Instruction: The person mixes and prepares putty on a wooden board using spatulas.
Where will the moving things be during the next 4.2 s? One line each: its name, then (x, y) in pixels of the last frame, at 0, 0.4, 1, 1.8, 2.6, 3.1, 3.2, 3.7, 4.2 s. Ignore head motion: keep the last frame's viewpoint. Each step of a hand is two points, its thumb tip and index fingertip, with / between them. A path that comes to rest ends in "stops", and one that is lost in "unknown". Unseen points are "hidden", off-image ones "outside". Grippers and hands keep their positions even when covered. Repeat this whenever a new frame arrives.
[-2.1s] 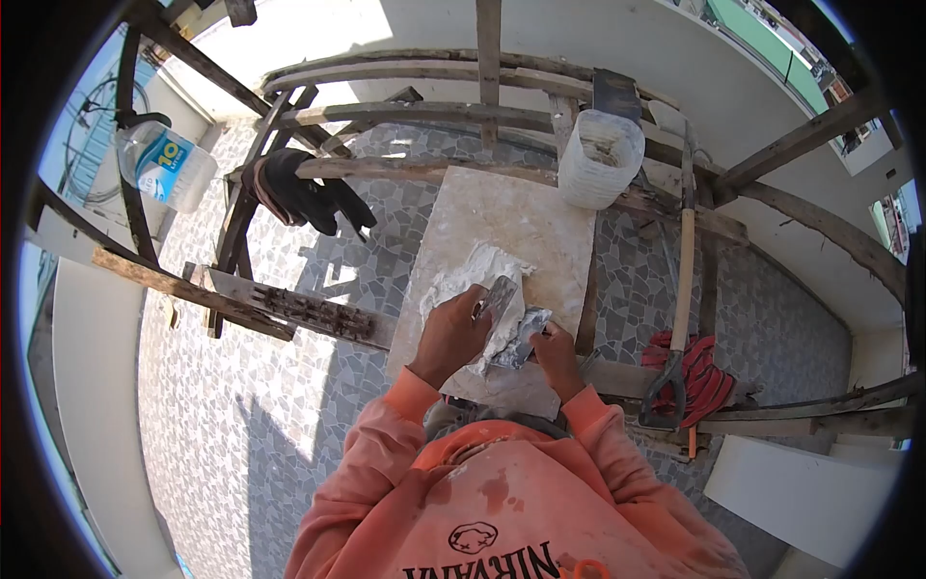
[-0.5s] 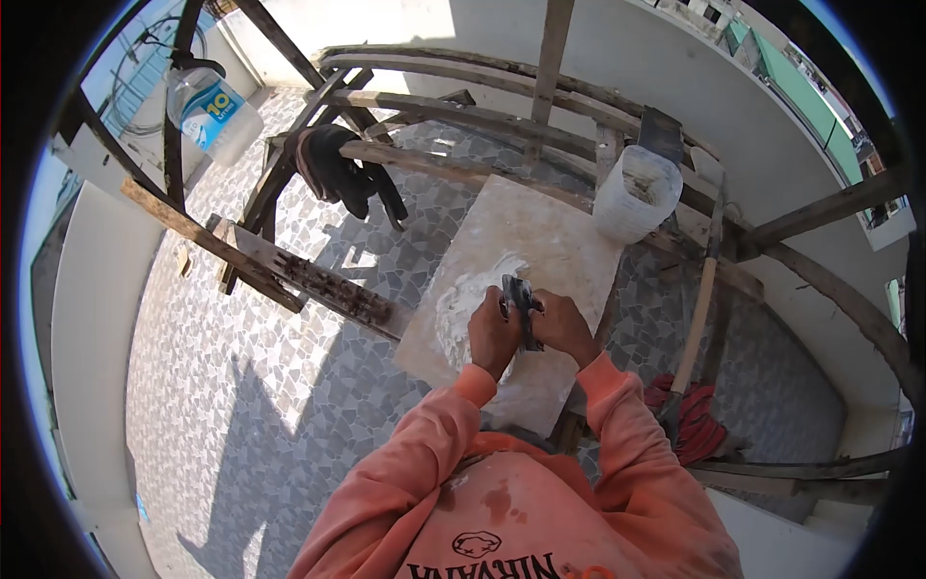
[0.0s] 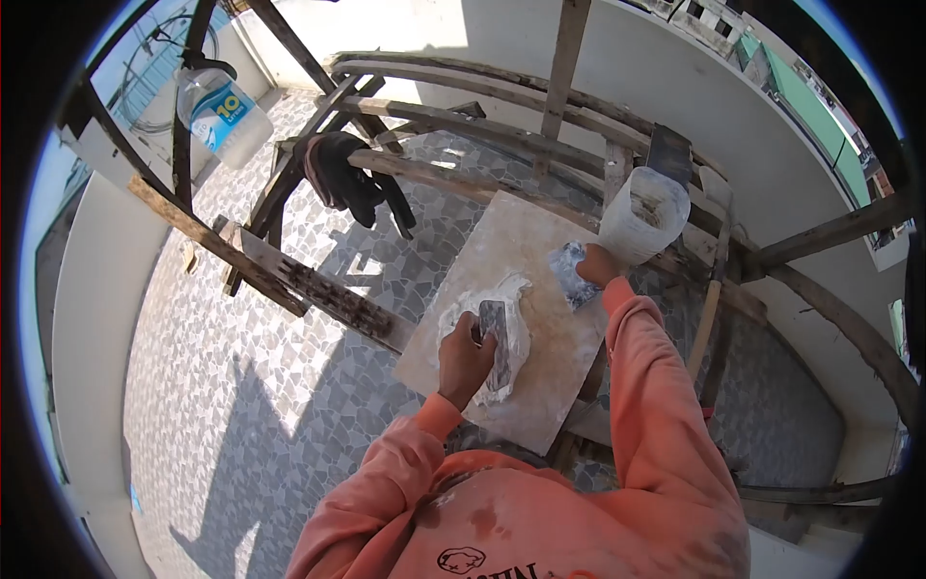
grey metal scraper with rounded corners: (492, 330) (425, 369) (418, 380) (391, 396) (395, 391) (435, 308) (455, 311) (504, 347) (498, 321)
dark putty-smeared metal scraper: (573, 275) (500, 285) (506, 340) (450, 292) (498, 338) (522, 338) (504, 344) (501, 389) (481, 438)
lump of white putty: (489, 333) (478, 341) (449, 350) (456, 352) (457, 368) (458, 336) (437, 337) (463, 406) (463, 406)
left hand: (492, 333)/(476, 330) (417, 365)/(402, 369) (406, 374)/(395, 382) (376, 393)/(366, 403) (379, 385)/(371, 390) (426, 311)/(418, 298) (447, 319)/(443, 301) (497, 350)/(499, 335) (495, 312)/(504, 299)
right hand: (582, 264)/(583, 255) (502, 273)/(496, 266) (520, 359)/(517, 354) (450, 282)/(440, 280) (518, 350)/(508, 348) (534, 344)/(540, 341) (522, 352)/(527, 353) (510, 412)/(515, 415) (482, 455)/(477, 461)

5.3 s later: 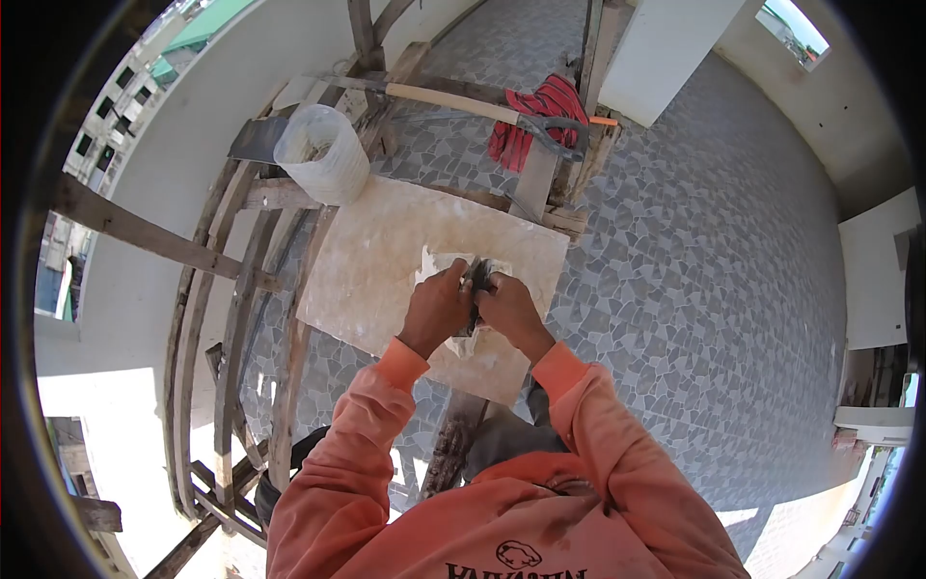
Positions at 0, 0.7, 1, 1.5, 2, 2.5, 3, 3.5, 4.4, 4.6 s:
grey metal scraper with rounded corners: (470, 282) (420, 270) (409, 269) (443, 276) (439, 273) (396, 256) (389, 253) (429, 252) (389, 281) (415, 275)
dark putty-smeared metal scraper: (483, 282) (479, 367) (455, 342) (436, 305) (495, 366) (427, 322) (412, 302) (436, 296) (491, 292) (473, 287)
lump of white putty: (463, 294) (456, 293) (447, 287) (455, 273) (452, 278) (436, 276) (434, 270) (458, 267) (445, 270) (445, 268)
left hand: (470, 286)/(463, 271) (410, 279)/(402, 264) (399, 283)/(393, 268) (437, 286)/(436, 268) (427, 280)/(427, 268) (382, 267)/(382, 250) (383, 256)/(377, 239) (427, 256)/(423, 241) (382, 274)/(372, 264) (407, 274)/(396, 261)
right hand: (481, 292)/(482, 295) (489, 373)/(492, 375) (465, 344)/(465, 340) (447, 293)/(439, 292) (502, 375)/(506, 374) (430, 324)/(433, 315) (423, 292)/(418, 288) (445, 294)/(439, 292) (502, 286)/(498, 283) (480, 284)/(475, 282)

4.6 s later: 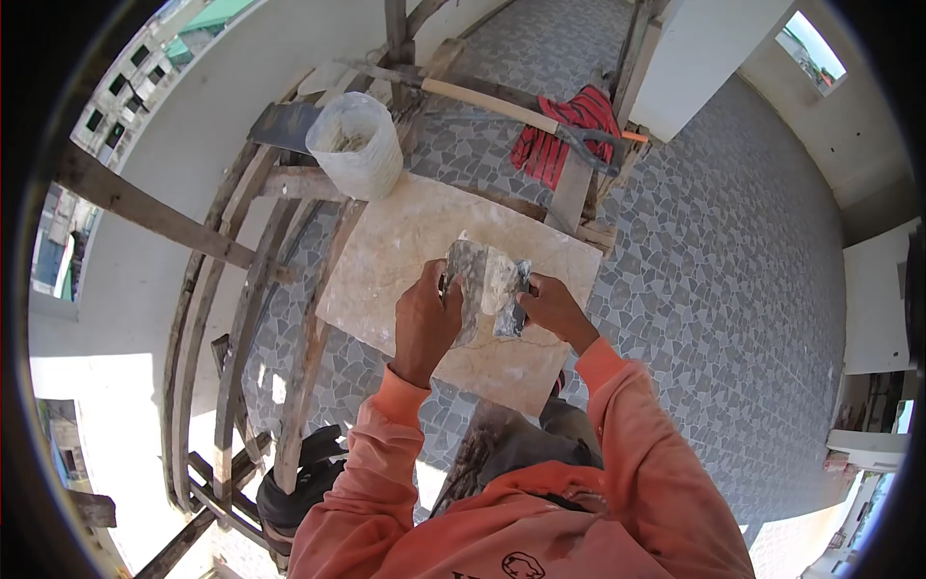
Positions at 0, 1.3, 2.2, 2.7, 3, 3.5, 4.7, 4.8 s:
grey metal scraper with rounded corners: (466, 284) (429, 283) (420, 294) (388, 334) (383, 356) (453, 354) (473, 402) (478, 404)
dark putty-smeared metal scraper: (514, 298) (503, 302) (504, 286) (513, 277) (559, 281) (479, 257) (508, 279) (506, 290)
lump of white putty: (495, 278) (477, 272) (469, 271) (452, 276) (452, 276) (458, 276) (457, 287) (459, 290)
left hand: (457, 282)/(446, 268) (423, 280)/(411, 271) (411, 288)/(398, 284) (369, 327)/(361, 333) (365, 350)/(356, 355) (435, 355)/(422, 361) (453, 416)/(450, 425) (458, 417)/(456, 425)
right hand: (522, 295)/(515, 293) (510, 301)/(508, 300) (517, 298)/(518, 280) (520, 293)/(518, 269) (568, 275)/(563, 271) (492, 292)/(490, 273) (523, 296)/(499, 293) (529, 293)/(503, 288)

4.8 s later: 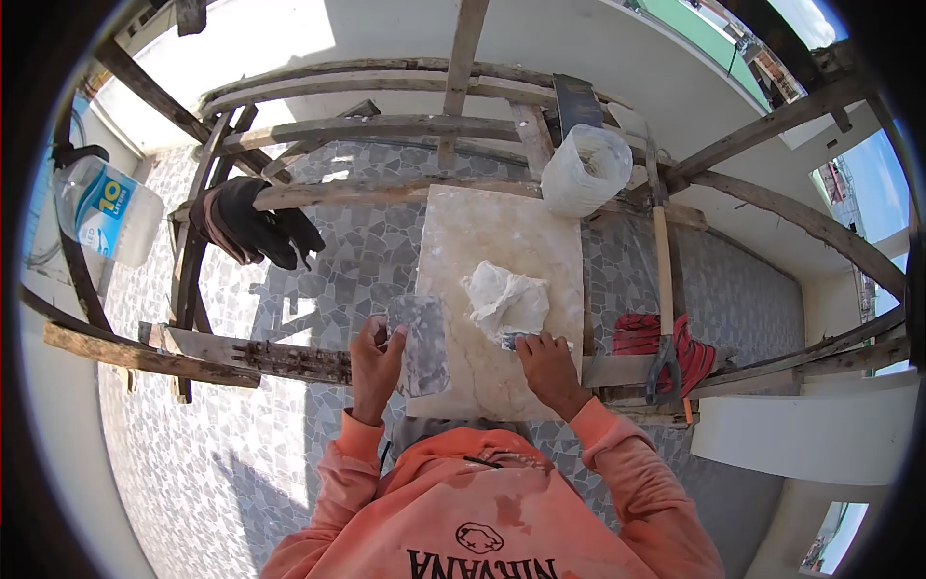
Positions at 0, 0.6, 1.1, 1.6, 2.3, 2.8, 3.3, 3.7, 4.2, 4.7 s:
grey metal scraper with rounded corners: (418, 345) (410, 345) (410, 348) (407, 350) (403, 356) (401, 357) (391, 361) stops
dark putty-smeared metal scraper: (521, 340) (529, 336) (525, 372) (525, 326) (539, 313) (512, 326) (522, 315) (505, 317) (493, 299) (498, 326)
lump of white putty: (506, 300) (499, 306) (502, 312) (501, 311) (499, 314) (500, 310) (496, 316) (492, 317) stops
left hand: (401, 330)/(391, 332) (396, 331)/(387, 327) (395, 333)/(386, 332) (394, 332)/(385, 333) (385, 340)/(378, 341) (385, 340)/(378, 345) (377, 345)/(369, 350) (377, 349)/(368, 345) stops
right hand: (526, 361)/(522, 336) (529, 361)/(527, 336) (516, 395)/(511, 372) (518, 345)/(513, 331) (541, 338)/(534, 323) (521, 343)/(509, 331) (533, 330)/(522, 321) (520, 335)/(506, 324) (508, 316)/(501, 310) (499, 344)/(496, 339)

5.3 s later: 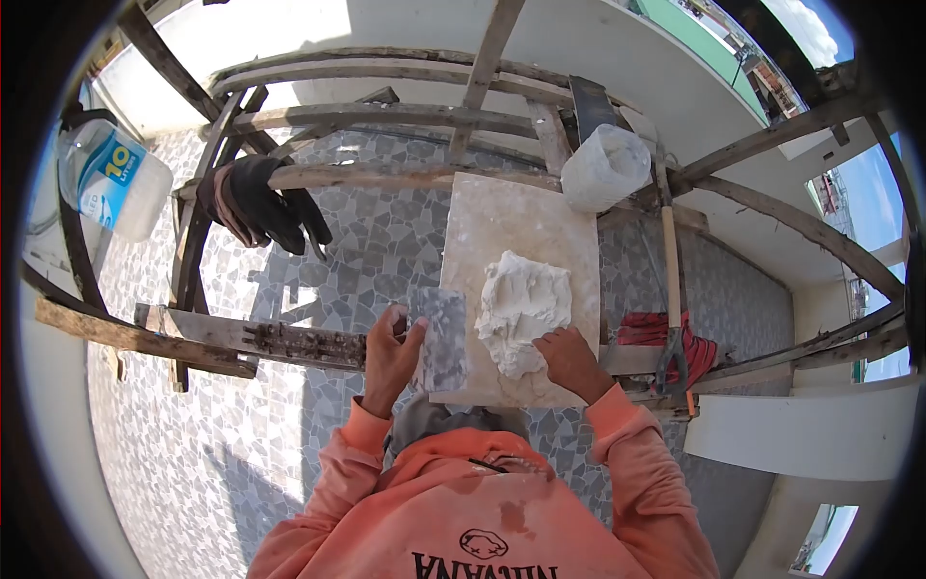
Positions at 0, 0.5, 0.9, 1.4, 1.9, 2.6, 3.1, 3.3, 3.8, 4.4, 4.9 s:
dark putty-smeared metal scraper: (537, 342) (548, 321) (547, 331) (534, 300) (531, 283) (521, 292) (528, 265) (521, 303) (560, 280) (556, 281) (568, 278)
right hand: (547, 361)/(541, 349) (556, 343)/(552, 331) (554, 352)/(550, 342) (541, 318)/(531, 309) (541, 300)/(531, 289) (530, 306)/(524, 305) (531, 282)/(527, 274) (536, 315)/(522, 307) (564, 299)/(561, 289) (564, 299)/(556, 287) (576, 295)/(571, 284)

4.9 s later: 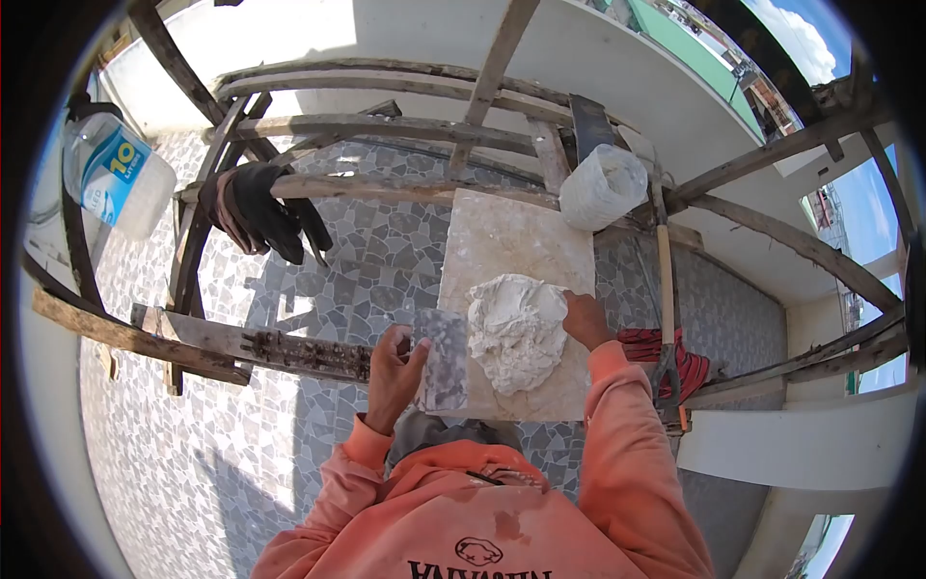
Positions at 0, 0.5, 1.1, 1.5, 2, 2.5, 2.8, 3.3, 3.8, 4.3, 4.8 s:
grey metal scraper with rounded corners: (440, 358) (443, 356) (448, 352) (438, 357) (422, 358) (532, 335) (567, 342) (544, 318) (527, 334) (533, 345) (538, 358)
dark putty-smeared metal scraper: (564, 295) (551, 306) (518, 342) (533, 321) (548, 349) (552, 364) (570, 354) (583, 361) (614, 364) (590, 377) (556, 338)
left hand: (424, 345)/(417, 343) (428, 343)/(422, 340) (433, 337)/(425, 335) (424, 344)/(415, 342) (415, 347)/(406, 344) (525, 351)/(517, 334) (560, 359)/(560, 331) (537, 338)/(538, 312) (517, 354)/(538, 344) (505, 363)/(532, 359) (512, 365)/(527, 354)
right hand: (572, 312)/(568, 301) (559, 319)/(553, 307) (533, 361)/(519, 351) (545, 334)/(533, 322) (559, 364)/(543, 354) (570, 358)/(569, 355) (576, 356)/(571, 349) (604, 366)/(599, 364) (633, 386)/(632, 378) (626, 400)/(616, 383) (580, 352)/(575, 336)

